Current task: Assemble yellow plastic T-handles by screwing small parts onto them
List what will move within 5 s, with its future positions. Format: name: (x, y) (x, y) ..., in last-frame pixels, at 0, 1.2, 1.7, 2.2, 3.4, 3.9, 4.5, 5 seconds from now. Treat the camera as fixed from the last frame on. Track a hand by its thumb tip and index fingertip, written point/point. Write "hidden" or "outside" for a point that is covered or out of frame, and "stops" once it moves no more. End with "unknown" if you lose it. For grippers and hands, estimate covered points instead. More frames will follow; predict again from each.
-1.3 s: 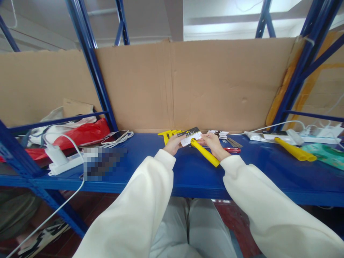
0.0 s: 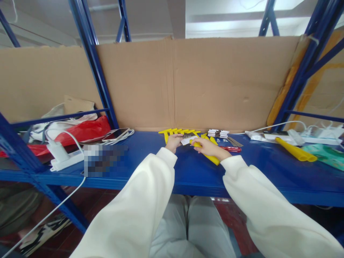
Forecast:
yellow scraper with card sleeve: (202, 148) (280, 128) (274, 137) (273, 137) (279, 142) stops
yellow plastic T-handle: (166, 136) (166, 136) (166, 136) (166, 136) (166, 135) (168, 130) (171, 121) (171, 122)
left hand: (184, 138)/(184, 132) (188, 140)/(190, 136) (192, 145)/(195, 142) (192, 146)/(195, 143) (172, 139)/(168, 136) unknown
right hand: (193, 147)/(188, 145) (274, 127)/(265, 126) (273, 140)/(266, 138) (274, 139)/(265, 142) (221, 134)/(218, 134) (221, 134)/(218, 135) (225, 133)/(222, 133) (227, 132)/(225, 133)

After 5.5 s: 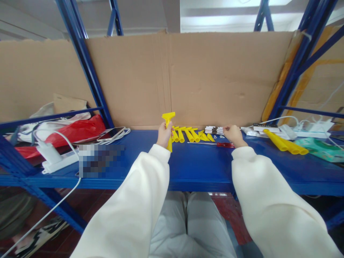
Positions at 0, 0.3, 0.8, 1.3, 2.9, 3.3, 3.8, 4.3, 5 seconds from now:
yellow plastic T-handle: (169, 128) (177, 129) (181, 138) (183, 140) stops
flat metal blade: hidden hidden hidden hidden (226, 126) (196, 129) (191, 134) (192, 137) (194, 137)
left hand: (172, 121)/(171, 125) (180, 128)/(180, 127) (184, 138)/(185, 138) (187, 141)/(186, 141) (187, 142)/(186, 139) (188, 142)/(187, 138) (186, 140)/(184, 136) (186, 140)/(185, 136) (187, 141)/(188, 137)
right hand: (224, 129)/(221, 129) (220, 132)/(217, 132) (223, 138)/(220, 134) (225, 135)/(235, 136) (231, 128)/(230, 129) (202, 131)/(201, 133) (193, 139)/(196, 141) (190, 143)/(199, 143) (187, 141)/(197, 142)

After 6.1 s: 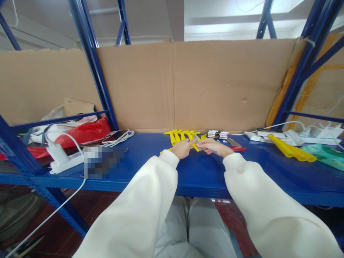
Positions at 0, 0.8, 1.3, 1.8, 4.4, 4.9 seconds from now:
right hand: (191, 145)/(202, 146) (199, 135)/(205, 139) (221, 133)/(220, 134) (226, 132)/(224, 130) (213, 144)/(216, 142) (213, 144)/(216, 143)

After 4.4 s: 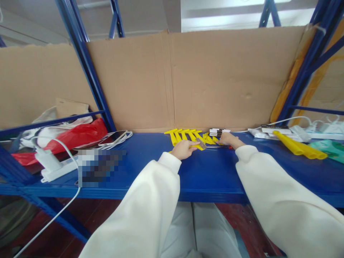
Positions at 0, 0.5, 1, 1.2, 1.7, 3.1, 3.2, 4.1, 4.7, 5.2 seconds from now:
small yellow clamp plate: (214, 139) (215, 139) (214, 125) (214, 119) (212, 127) (199, 138) (198, 138) (197, 139) (196, 140) (198, 144)
left hand: (196, 148)/(200, 142) (196, 148)/(200, 142) (195, 148)/(199, 142) (195, 148)/(199, 142) (195, 148)/(199, 142) (195, 147)/(194, 132) (194, 147)/(194, 132) (194, 147)/(193, 132) (193, 146)/(192, 131) (194, 147)/(200, 138)

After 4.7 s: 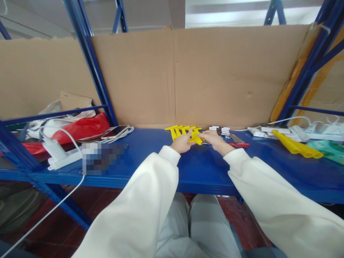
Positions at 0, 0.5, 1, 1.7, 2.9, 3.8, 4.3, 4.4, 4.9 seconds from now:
flat metal blade: hidden hidden (202, 141) (208, 147) (205, 141) (206, 144) stops
small yellow clamp plate: (196, 136) (198, 141) (199, 142) (204, 146) (202, 141) (203, 144) stops
left hand: (193, 143)/(192, 128) (194, 144)/(200, 135) (194, 144)/(198, 139) (198, 147)/(203, 144) (196, 144)/(200, 138) (197, 146)/(201, 141) stops

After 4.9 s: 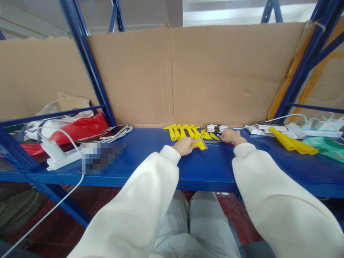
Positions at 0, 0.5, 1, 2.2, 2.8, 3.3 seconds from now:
right hand: (221, 138)/(220, 140) (216, 135)/(215, 135) (199, 139)/(199, 140) (199, 139)/(198, 137) (197, 143)/(198, 142) (194, 143)/(198, 141)

